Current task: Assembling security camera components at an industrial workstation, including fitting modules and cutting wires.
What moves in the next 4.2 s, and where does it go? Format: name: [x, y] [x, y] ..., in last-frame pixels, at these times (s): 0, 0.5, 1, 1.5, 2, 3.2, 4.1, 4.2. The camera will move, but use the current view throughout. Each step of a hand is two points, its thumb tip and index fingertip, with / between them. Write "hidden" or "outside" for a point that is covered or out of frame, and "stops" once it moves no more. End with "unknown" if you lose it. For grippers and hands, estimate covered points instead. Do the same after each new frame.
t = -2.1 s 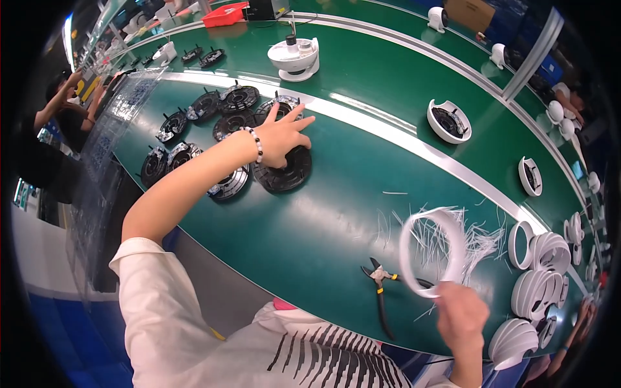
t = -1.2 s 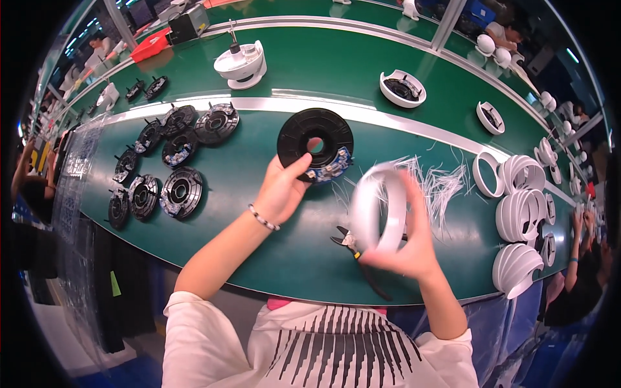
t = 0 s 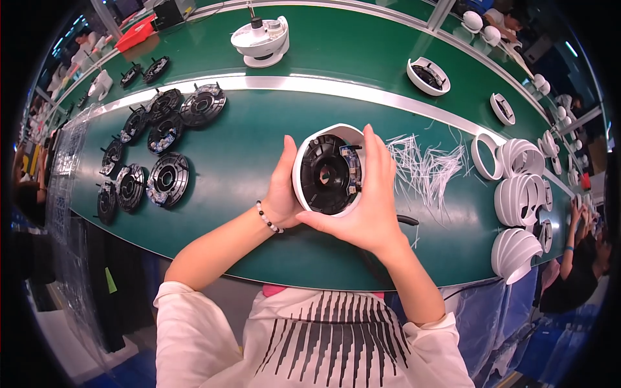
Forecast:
black disc module with circuit board: [328, 175] [332, 177] [324, 181] [353, 179] [393, 91] [493, 90] stops
white plastic housing ring: [332, 172] [334, 178] [328, 180] [354, 176] [393, 94] [493, 89] stops
black and yellow cutting pliers: [388, 233] [388, 233] [388, 233] [388, 233] [388, 233] [443, 198] [449, 183] [448, 185]
white camera base with wires: [261, 42] [261, 42] [261, 42] [261, 42] [261, 42] [362, 68] [423, 144] [421, 142]
left hand: [282, 131]/[343, 140] [290, 136]/[342, 135] [294, 153]/[343, 153] [315, 152]/[350, 146] [357, 70]/[371, 83] [347, 99]/[350, 79] [362, 167]/[374, 126] [363, 164]/[375, 124]
right hand: [308, 216]/[373, 126] [299, 224]/[373, 144] [299, 218]/[368, 136] [306, 211]/[380, 142] [371, 268]/[390, 213] [475, 241]/[421, 208] [454, 215]/[428, 191] [453, 217]/[428, 193]

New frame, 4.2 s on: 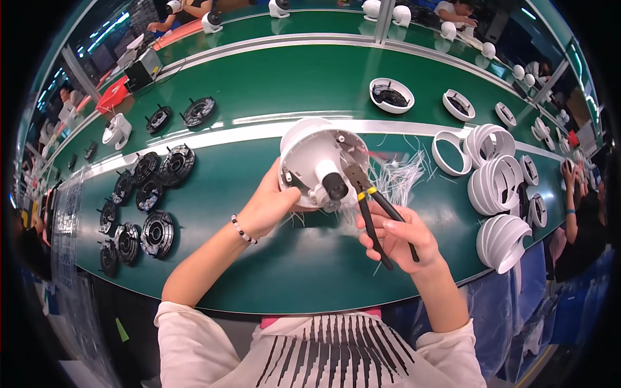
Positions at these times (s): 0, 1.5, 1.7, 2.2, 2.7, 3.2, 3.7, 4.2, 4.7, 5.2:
black and yellow cutting pliers: [368, 195] [327, 251] stops
white camera base with wires: [323, 165] [468, 93] stops
black disc module with circuit board: [199, 112] [239, 108] [246, 108] [266, 115] [286, 159] [290, 175] [281, 183] [298, 188] [310, 191] [333, 197]
white plastic housing ring: [451, 153] [450, 142] [358, 204] [343, 248] [333, 172] [308, 171] [296, 180] [308, 185] [332, 184] [346, 193]
left hand: [300, 194]/[307, 155] [232, 106]/[227, 88] [241, 106]/[223, 94] [260, 94]/[260, 92] [282, 136]/[288, 134] [273, 144]/[313, 146] [264, 139]/[315, 148] [293, 157]/[319, 160] [318, 142]/[340, 150] [327, 155]/[344, 167]
right hand: [387, 223]/[362, 206] [440, 167]/[443, 167] [388, 241]/[386, 233] [340, 288]/[355, 216] [307, 190]/[364, 133] [286, 210]/[343, 129] [284, 225]/[312, 137] [295, 216]/[315, 146] [319, 230]/[315, 176] [372, 212]/[354, 198]

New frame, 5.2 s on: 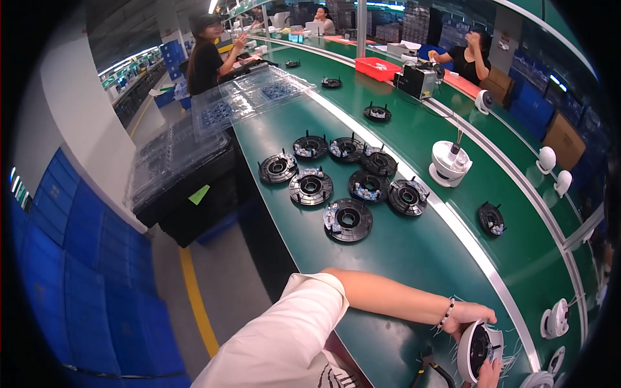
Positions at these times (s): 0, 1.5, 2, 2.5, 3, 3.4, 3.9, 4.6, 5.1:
black disc module with circuit board: [482, 351] [560, 339] stops
white plastic housing ring: [480, 352] [560, 338] stops
black disc module with circuit board: [491, 219] [492, 241] [504, 259] [503, 265] [494, 246] [496, 249] [502, 286] [504, 300] [502, 314]
white plastic housing ring: hidden hidden hidden hidden hidden hidden [442, 380] [436, 368] [493, 369]
left hand: [495, 320]/[491, 334] [500, 233]/[506, 217] [501, 249]/[505, 241] [500, 258]/[503, 254] [500, 241]/[504, 238] [500, 245]/[504, 241] [495, 284]/[503, 268] [495, 296]/[507, 282] [494, 309]/[506, 294]

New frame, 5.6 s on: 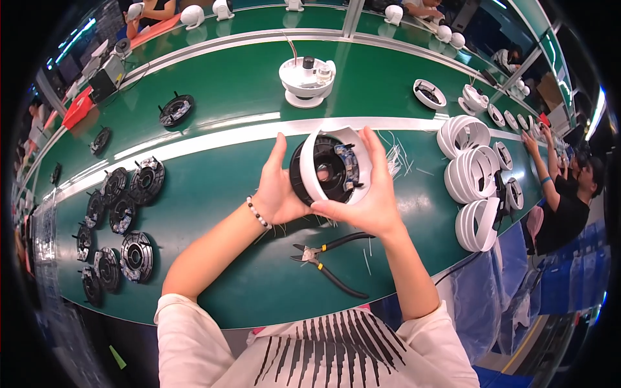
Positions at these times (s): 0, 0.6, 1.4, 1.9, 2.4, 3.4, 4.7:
black and yellow cutting pliers: [322, 257] [322, 257] [322, 257] [322, 257] [322, 257] [319, 245] [452, 151]
black disc module with circuit board: [324, 173] [316, 173] [304, 166] [293, 164] [288, 134] [396, 83] [396, 83]
white plastic housing ring: [336, 170] [319, 171] [306, 168] [294, 162] [289, 132] [395, 81] [395, 81]
white camera base with wires: [307, 81] [307, 81] [307, 81] [307, 81] [307, 81] [307, 81] [410, 113]
left hand: [281, 133]/[338, 147] [268, 129]/[329, 139] [248, 127]/[321, 130] [238, 117]/[309, 119] [254, 120]/[291, 103] [337, 60]/[330, 55] [385, 123]/[396, 90]
right hand: [318, 206]/[370, 131] [306, 215]/[348, 126] [291, 217]/[342, 117] [290, 211]/[310, 106] [266, 173]/[331, 98] [356, 269]/[347, 230] [472, 172]/[435, 169]

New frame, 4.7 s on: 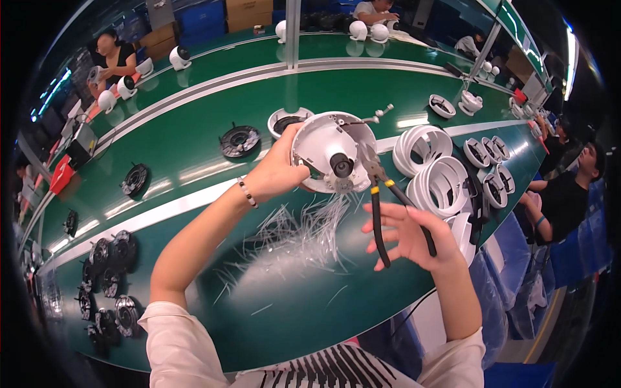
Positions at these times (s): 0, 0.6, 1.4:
black and yellow cutting pliers: [382, 187] [362, 214] [289, 257]
white camera base with wires: [333, 152] [311, 216] [204, 128]
left hand: [308, 170]/[317, 128] [279, 214]/[297, 159] [201, 132]/[204, 128]
right hand: [410, 208]/[368, 210] [373, 240]/[350, 235] [321, 283]/[290, 270]

